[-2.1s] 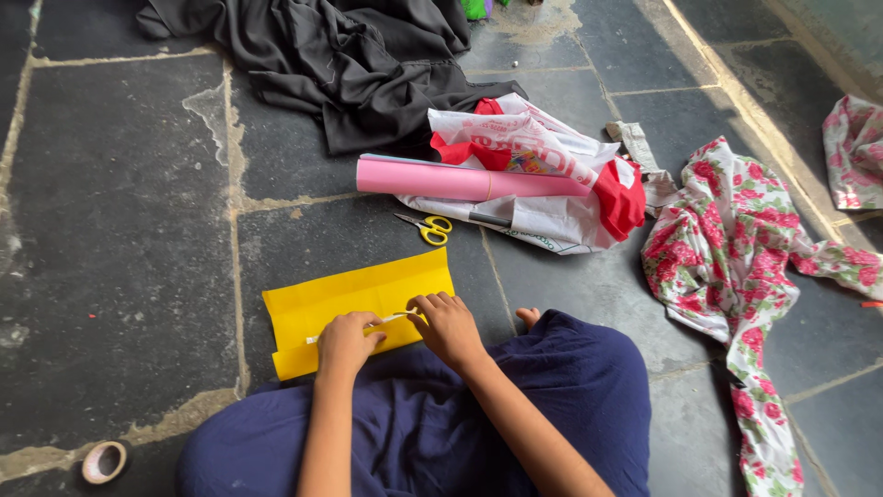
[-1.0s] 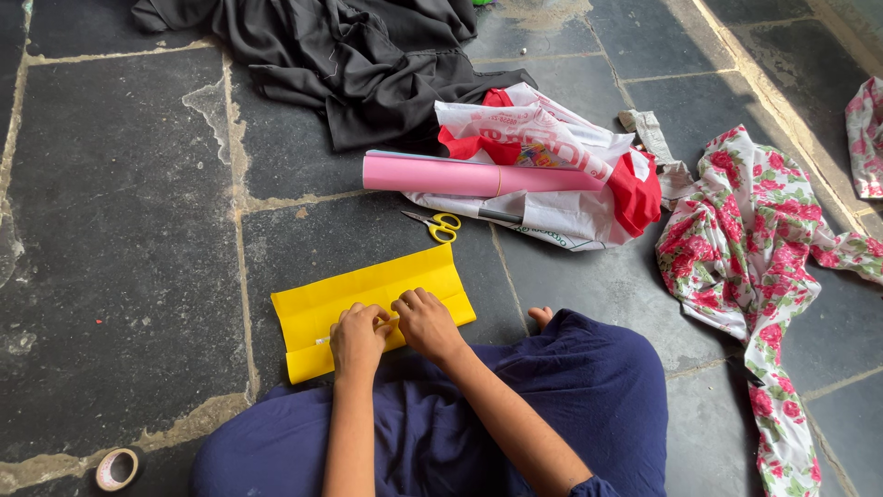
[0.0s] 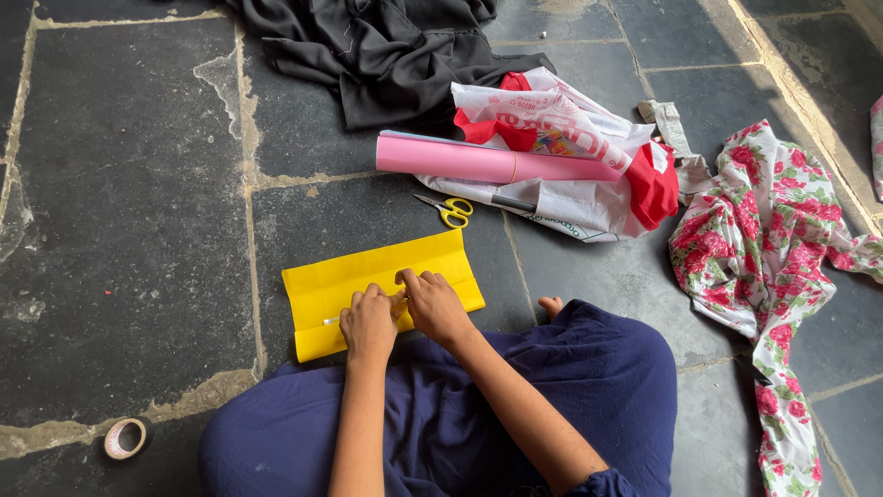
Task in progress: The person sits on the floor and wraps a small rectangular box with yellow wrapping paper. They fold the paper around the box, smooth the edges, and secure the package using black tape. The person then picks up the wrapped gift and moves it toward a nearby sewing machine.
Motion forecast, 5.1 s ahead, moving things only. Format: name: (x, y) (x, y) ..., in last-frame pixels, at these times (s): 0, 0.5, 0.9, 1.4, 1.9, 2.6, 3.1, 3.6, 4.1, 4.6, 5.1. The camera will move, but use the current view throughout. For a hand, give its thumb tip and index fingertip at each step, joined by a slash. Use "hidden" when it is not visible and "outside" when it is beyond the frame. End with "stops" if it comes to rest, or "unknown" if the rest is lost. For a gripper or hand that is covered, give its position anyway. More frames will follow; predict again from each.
yellow wrapping paper: (382, 293) (382, 292) (382, 291) (384, 293) (385, 293) (380, 295) (390, 312) (390, 319) (384, 331) stops
small slim white box: (368, 312) (368, 311) (368, 311) (372, 311) (372, 313) (349, 317) hidden hidden hidden hidden hidden
left hand: (392, 308)/(399, 297) (396, 311)/(401, 293) (398, 312)/(403, 290) (400, 312)/(398, 288) (400, 318)/(399, 292) (392, 338)/(393, 307) (406, 334)/(393, 317) (410, 326)/(388, 318) (402, 334)/(382, 322) (393, 328)/(382, 321) (401, 345)/(386, 320)
right hand: (411, 298)/(402, 278) (406, 309)/(402, 278) (413, 303)/(415, 288) (414, 311)/(408, 299) (414, 312)/(408, 295) (432, 322)/(414, 300) (424, 327)/(425, 310) (418, 327)/(426, 306) (418, 331)/(419, 316) (422, 333)/(411, 323) (420, 342)/(408, 319)

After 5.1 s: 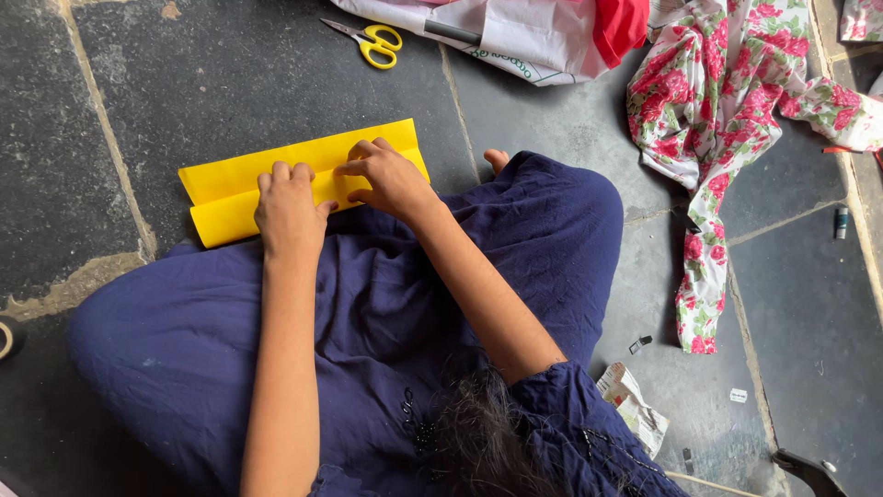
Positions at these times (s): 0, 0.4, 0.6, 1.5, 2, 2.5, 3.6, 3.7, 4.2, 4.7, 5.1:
yellow wrapping paper: (306, 182) (305, 183) (302, 182) (296, 175) (328, 183) stops
piece of black tape: (635, 348) (635, 348) (635, 348) (635, 348) (635, 348) (654, 338) hidden hidden hidden (483, 274) (373, 237)
left hand: (331, 205)/(308, 175) (333, 218)/(307, 176) (317, 220)/(296, 178) (265, 209)/(249, 181) (425, 181)/(424, 159) (719, 318)/(737, 304) (713, 322)/(708, 317) (719, 319)/(713, 315) (713, 306)/(709, 295) (525, 291)/(518, 276) (358, 252)/(366, 239)
right hand: (354, 201)/(337, 172) (361, 208)/(340, 171) (369, 205)/(349, 168) (408, 194)/(406, 140) (541, 180)/(559, 172) (727, 335)/(728, 324) (724, 327)/(734, 325) (724, 321)/(734, 321) (702, 315)/(726, 304) (541, 291)/(543, 283) (385, 244)/(382, 240)

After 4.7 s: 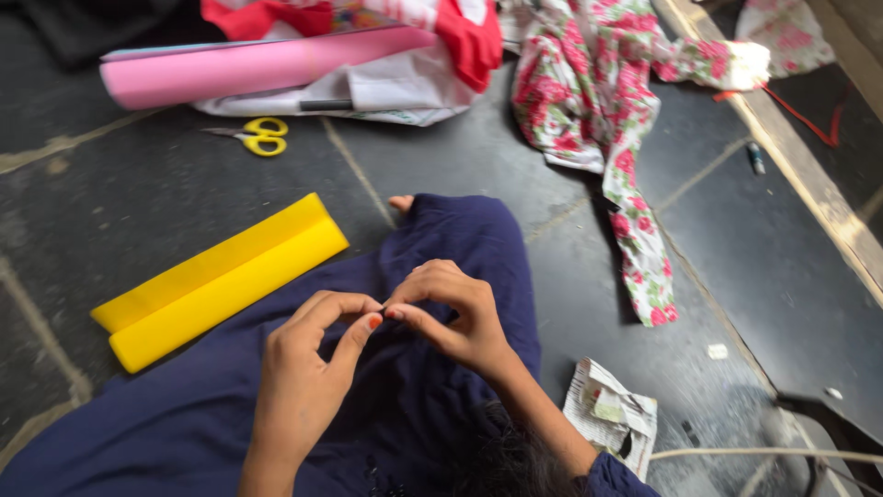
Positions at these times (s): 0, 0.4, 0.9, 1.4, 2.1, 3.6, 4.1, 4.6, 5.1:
piece of black tape: (384, 308) (275, 303) (263, 284) (257, 289) (253, 297) (259, 300) (260, 307) (272, 312) (271, 310)
left hand: (375, 319)/(369, 306) (218, 326)/(231, 311) (201, 311)/(183, 305) (202, 307)/(189, 306) (206, 307)/(193, 312) (211, 309)/(199, 314) (230, 319)/(219, 326) (224, 318)/(221, 314) (236, 315)/(242, 316)
right hand: (395, 314)/(393, 306) (254, 310)/(254, 307) (244, 286)/(242, 284) (235, 288)/(230, 290) (230, 298)/(225, 299) (240, 302)/(235, 297) (240, 319)/(234, 311) (248, 310)/(245, 308) (249, 308)/(243, 306)

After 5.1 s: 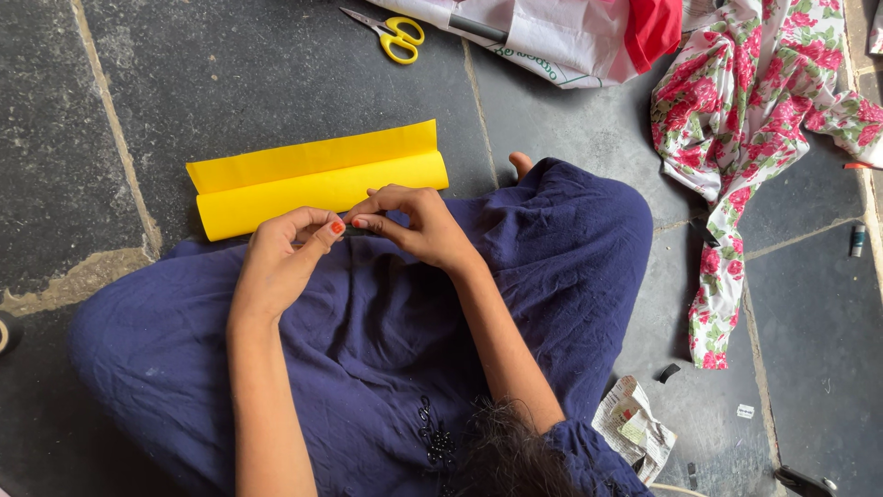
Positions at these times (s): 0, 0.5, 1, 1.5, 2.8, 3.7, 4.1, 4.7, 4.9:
piece of black tape: (348, 225) (349, 211) (345, 195) (348, 168) (332, 171) (334, 178) (337, 175) stops
left hand: (339, 225)/(341, 227) (333, 214)/(327, 202) (325, 199)/(319, 201) (332, 190)/(301, 161) (331, 198)/(319, 169) (325, 196)/(322, 176) (334, 199)/(325, 170) (334, 208)/(326, 174) (330, 209)/(324, 174)
right hand: (360, 224)/(352, 219) (363, 212)/(358, 203) (378, 182)/(362, 171) (360, 155)/(354, 143) (341, 177)/(332, 110) (336, 201)/(326, 127) (367, 219)/(334, 169) (364, 214)/(349, 180) (372, 211)/(350, 180)

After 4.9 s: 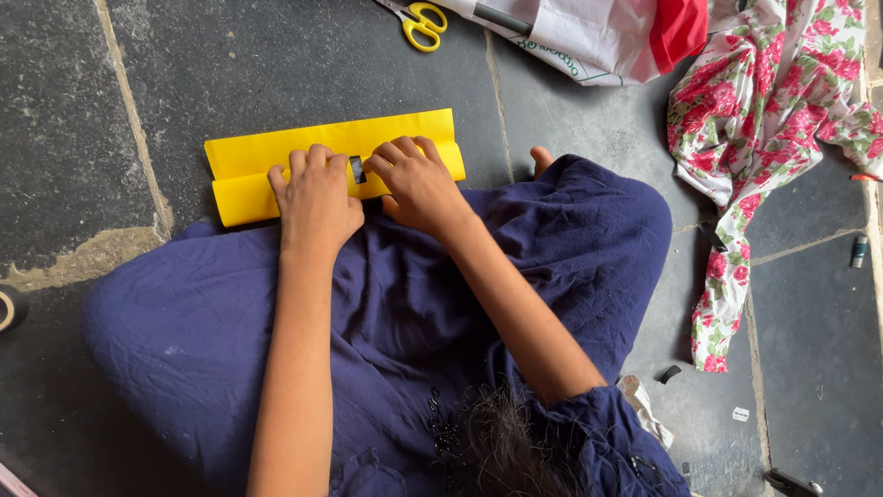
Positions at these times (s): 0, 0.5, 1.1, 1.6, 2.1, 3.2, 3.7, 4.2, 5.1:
yellow wrapping paper: (335, 166) (337, 161) (340, 143) (332, 159) (335, 184) (355, 137) (433, 133) (545, 126) (545, 126)
left hand: (346, 198)/(341, 162) (340, 166)/(340, 153) (359, 165)/(336, 136) (350, 184)/(332, 149) (355, 202)/(341, 169) (346, 146)/(347, 140) (320, 145)/(328, 125) unknown
right hand: (389, 202)/(369, 169) (390, 193)/(375, 165) (387, 161)/(378, 131) (383, 175)/(378, 134) (386, 191)/(377, 159) (412, 156)/(405, 134) (603, 261)/(616, 260) (687, 352)/(683, 344) (700, 385)/(710, 374)

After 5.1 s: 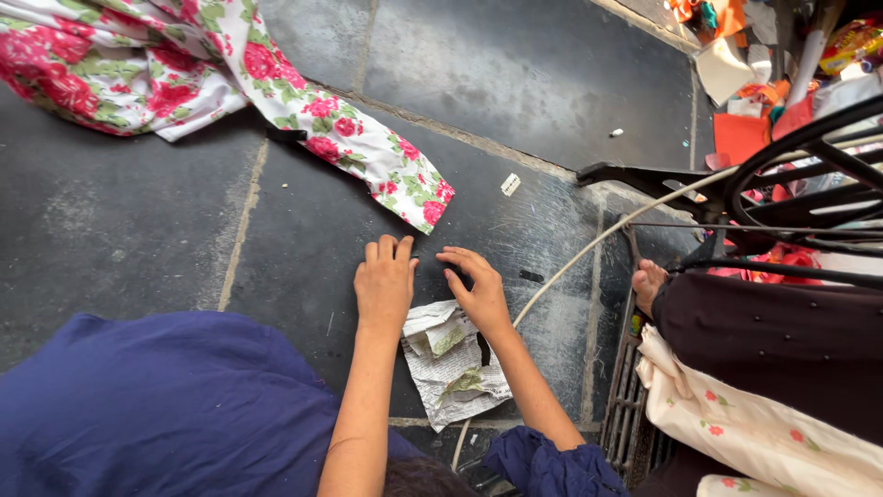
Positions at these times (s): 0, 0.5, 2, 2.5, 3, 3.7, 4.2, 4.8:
piece of black tape: hidden (453, 269) (70, 452) outside outside outside outside outside
left hand: (416, 263)/(407, 238) (405, 261)/(401, 253) (21, 490)/outside outside outside outside outside outside
right hand: (447, 274)/(442, 256) (439, 267)/(435, 250) (122, 444)/(103, 375) outside outside outside outside outside

